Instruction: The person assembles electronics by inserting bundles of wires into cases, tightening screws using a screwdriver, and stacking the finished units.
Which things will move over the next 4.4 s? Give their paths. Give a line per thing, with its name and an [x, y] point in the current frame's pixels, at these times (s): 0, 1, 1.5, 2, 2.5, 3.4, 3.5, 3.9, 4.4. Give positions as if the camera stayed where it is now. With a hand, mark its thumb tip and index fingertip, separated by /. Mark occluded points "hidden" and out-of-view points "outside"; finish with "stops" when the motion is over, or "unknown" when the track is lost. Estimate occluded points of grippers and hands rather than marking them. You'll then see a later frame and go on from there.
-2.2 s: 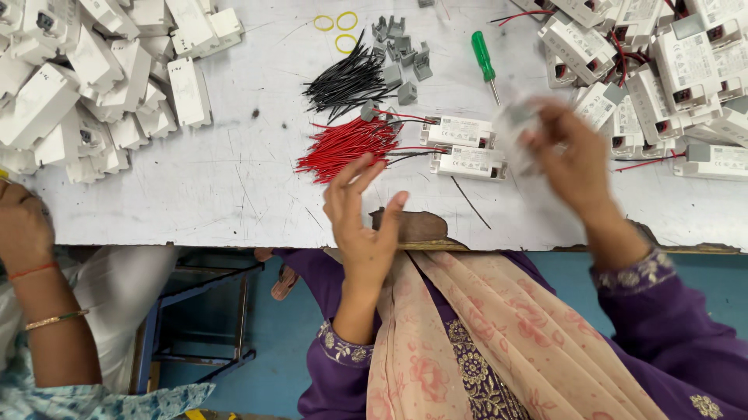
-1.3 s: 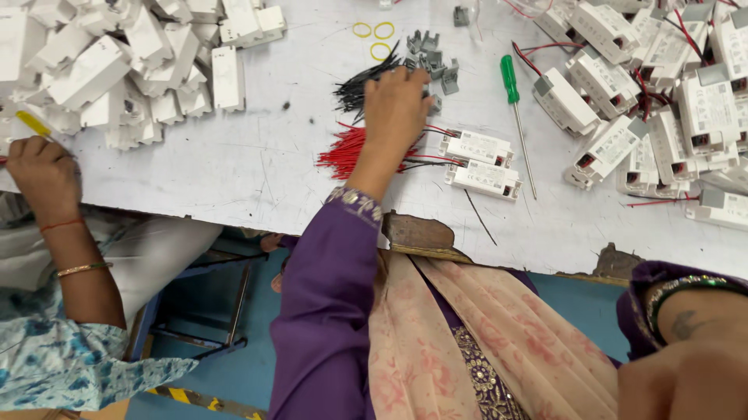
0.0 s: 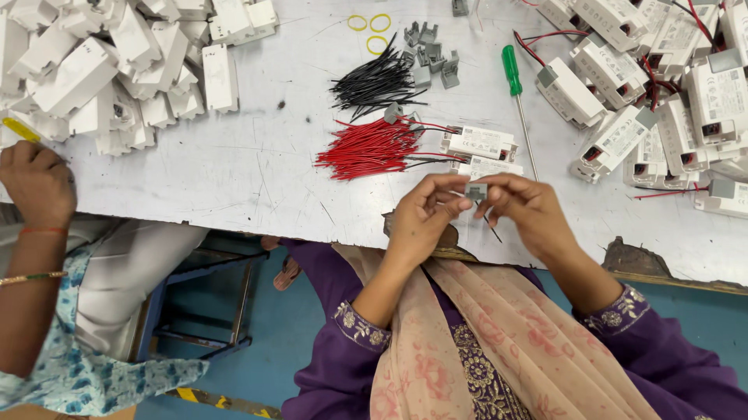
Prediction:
white driver with red and black wires: [491, 169] [476, 211] [475, 215] [471, 202] [470, 201] [474, 204] [479, 200] [492, 196] [496, 198]
small grey terminal cap: [476, 191] [482, 195] [472, 205] [472, 198] [472, 200] [472, 211] [477, 207] [488, 205] [491, 208]
left hand: [463, 202]/[461, 182] [458, 215]/[455, 198] [452, 211]/[448, 207] [453, 203]/[447, 201] [453, 203]/[449, 200] [478, 230]/[455, 187] [480, 225]/[462, 190] [477, 212]/[474, 188] [479, 211]/[475, 190]
right hand: [495, 190]/[480, 185] [491, 202]/[485, 180] [474, 216]/[465, 196] [473, 210]/[465, 193] [472, 211]/[470, 192] [473, 217]/[471, 188] [477, 216]/[474, 189] [476, 214]/[486, 187] [476, 211]/[489, 191]

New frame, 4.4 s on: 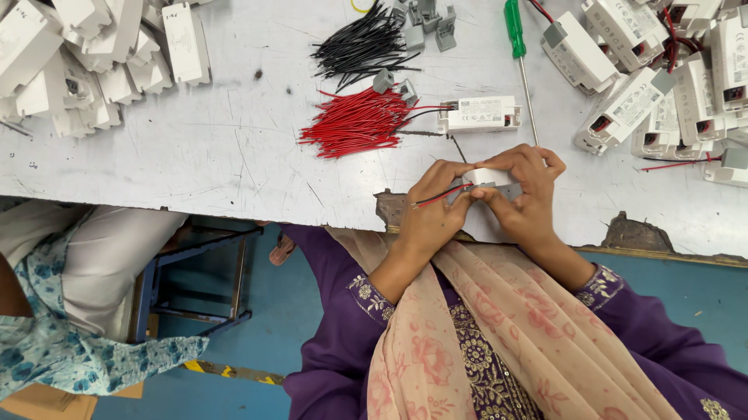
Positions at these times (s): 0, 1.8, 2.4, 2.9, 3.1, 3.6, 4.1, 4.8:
white driver with red and black wires: [480, 113] [480, 113] [480, 113] [483, 114] [491, 158] [476, 189] [469, 184] [457, 185]
small grey terminal cap: hidden hidden [463, 29] [537, 124] [539, 133] [478, 169] [460, 168] [452, 172]
left hand: [472, 191]/[468, 169] [452, 182]/[451, 167] [451, 181]/[451, 170] [469, 144]/[469, 95] [472, 179]/[472, 141] [485, 185]/[469, 159] [441, 185]/[436, 177] [434, 181]/[432, 175]

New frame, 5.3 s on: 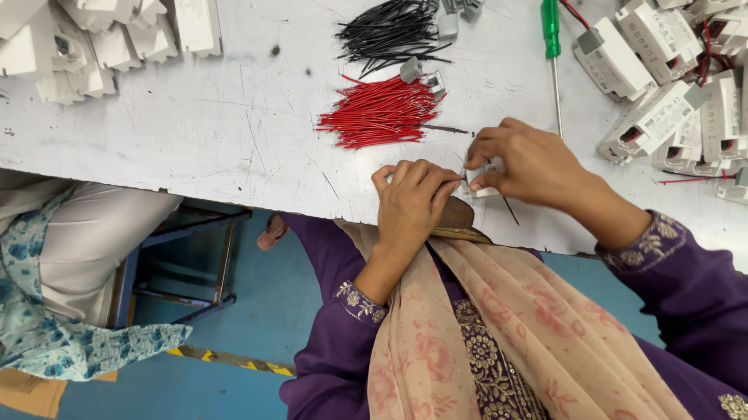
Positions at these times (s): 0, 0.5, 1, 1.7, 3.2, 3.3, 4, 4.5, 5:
white driver with red and black wires: [486, 183] [481, 186] [478, 189] [486, 173] [747, 64] stops
small grey terminal cap: [476, 177] [472, 184] [470, 195] [471, 195] hidden hidden hidden hidden hidden
left hand: [455, 184]/[452, 178] [454, 202]/[450, 179] [466, 199]/[452, 174] [455, 194]/[452, 178] [468, 203]/[468, 192] [428, 187]/[430, 176] outside outside outside
right hand: [473, 191]/[475, 169] [466, 197]/[464, 163] [457, 201]/[465, 173] [452, 191]/[463, 171] [542, 131]/[560, 108] [468, 192]/[466, 175] [452, 208]/[447, 199] [454, 217]/[451, 208] [457, 218]/[454, 211]

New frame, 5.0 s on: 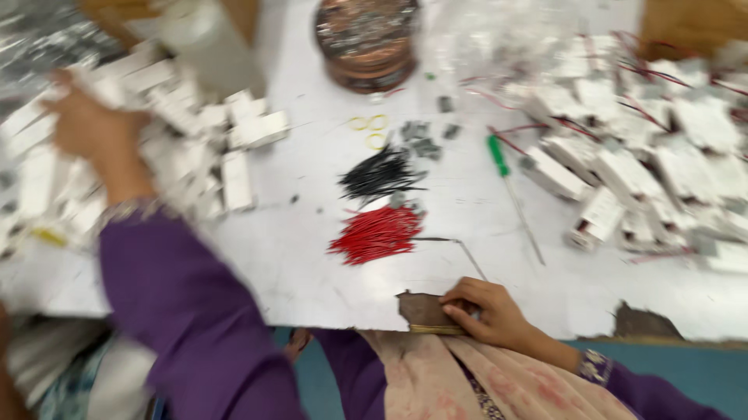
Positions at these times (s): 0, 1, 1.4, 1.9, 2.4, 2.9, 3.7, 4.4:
white driver case: hidden [449, 256] [460, 256] [458, 246] [450, 242] [457, 251] [472, 265] [494, 264]
white driver case: hidden [417, 243] [396, 242] [429, 263] [427, 259] [431, 275] [446, 262] [467, 247]
white driver case: hidden [410, 273] [386, 276] [415, 297] [434, 322] [385, 312] [422, 259] [453, 234]
left hand: [155, 118]/[54, 72] [423, 264]/[400, 239] [400, 270]/[380, 244] [433, 290]/[414, 266] [448, 309]/[438, 288] [392, 300]/[393, 277] [424, 256]/[409, 224] [227, 144]/[158, 125]
right hand: [449, 309]/[446, 303] [456, 278]/[459, 242] [469, 276]/[464, 242] [456, 265]/[464, 230] [453, 271]/[439, 251] [455, 281]/[450, 254] [474, 293]/[476, 259] [508, 277]/[510, 261]

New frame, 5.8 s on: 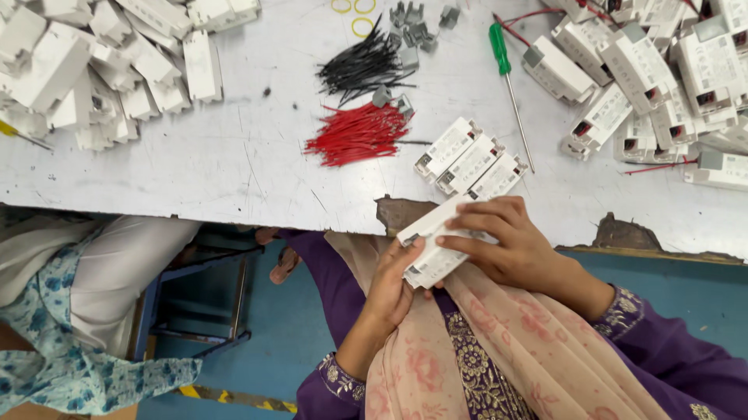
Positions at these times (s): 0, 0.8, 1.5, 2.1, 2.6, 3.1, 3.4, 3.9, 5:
white driver case: [497, 180] [497, 180] [469, 180] [462, 171] [462, 171] [456, 164] [457, 150] stops
white driver case: [470, 165] [470, 165] [470, 165] [470, 165] [470, 165] [445, 138] [458, 119] stops
white driver case: [446, 149] [446, 149] [446, 149] [446, 149] [446, 149] [441, 112] [459, 96] stops
white driver case: [442, 257] [507, 208] [484, 205] [457, 215] [470, 200] [464, 191] [457, 177] stops
white driver case: [432, 222] [376, 190] [418, 108] [453, 89] [453, 89] [442, 86] [461, 71] stops
left hand: [416, 242]/[428, 234] [363, 214]/[369, 204] [420, 133]/[406, 107] [439, 207]/[446, 209] [459, 233]/[445, 198] [458, 210]/[470, 189] [266, 80]/[241, 65] [176, 31]/[114, 20] [242, 46]/[262, 44]
right hand: [461, 249]/[442, 239] [524, 218]/[507, 190] [484, 224]/[482, 185] [480, 241]/[480, 203] [499, 178]/[503, 153] [445, 115]/[447, 70] [492, 191]/[492, 173] [491, 225]/[496, 215] [495, 212]/[497, 204]

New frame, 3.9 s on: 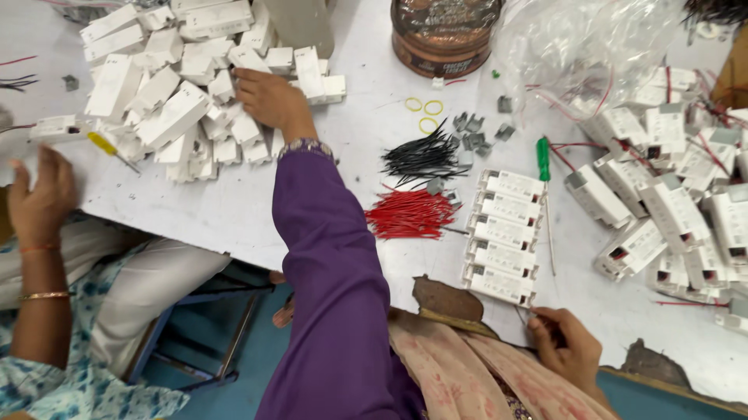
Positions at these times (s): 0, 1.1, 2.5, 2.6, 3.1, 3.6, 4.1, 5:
white driver case: [503, 259] [503, 259] [503, 259] [503, 259] [503, 259] [503, 259] [527, 238] [521, 219]
white driver case: [508, 210] [508, 210] [508, 210] [508, 210] [508, 210] [508, 210] [508, 210] [531, 173]
white driver case: [500, 285] [500, 285] [500, 285] [500, 285] [500, 285] [500, 285] [520, 261] [521, 245]
white driver case: [512, 187] [512, 187] [512, 187] [512, 187] [512, 187] [512, 187] [512, 187] [536, 151]
white driver case: hidden [367, 111] [519, 294] [521, 296] [518, 292] [518, 292] [513, 286] [517, 271]
white driver case: hidden [345, 88] [459, 296] [463, 296] [513, 332] [521, 325] [514, 315] [520, 299]
green-handled screwdriver: [546, 187] [546, 187] [546, 187] [546, 187] [546, 187] [546, 187] [546, 187] [568, 146]
left hand: [277, 85]/[233, 71] [337, 114]/[352, 113] [434, 295]/[457, 294] [442, 294]/[466, 295] [500, 347]/[502, 309] [484, 303]/[469, 246] [502, 278]/[483, 229] [514, 287]/[491, 223]
right hand: [534, 319]/[540, 309] [540, 307]/[542, 300] [519, 311]/[542, 281] [526, 313]/[548, 285] [563, 297]/[575, 280] [587, 327]/[586, 272] [573, 291]/[564, 246] [562, 174]/[563, 136]

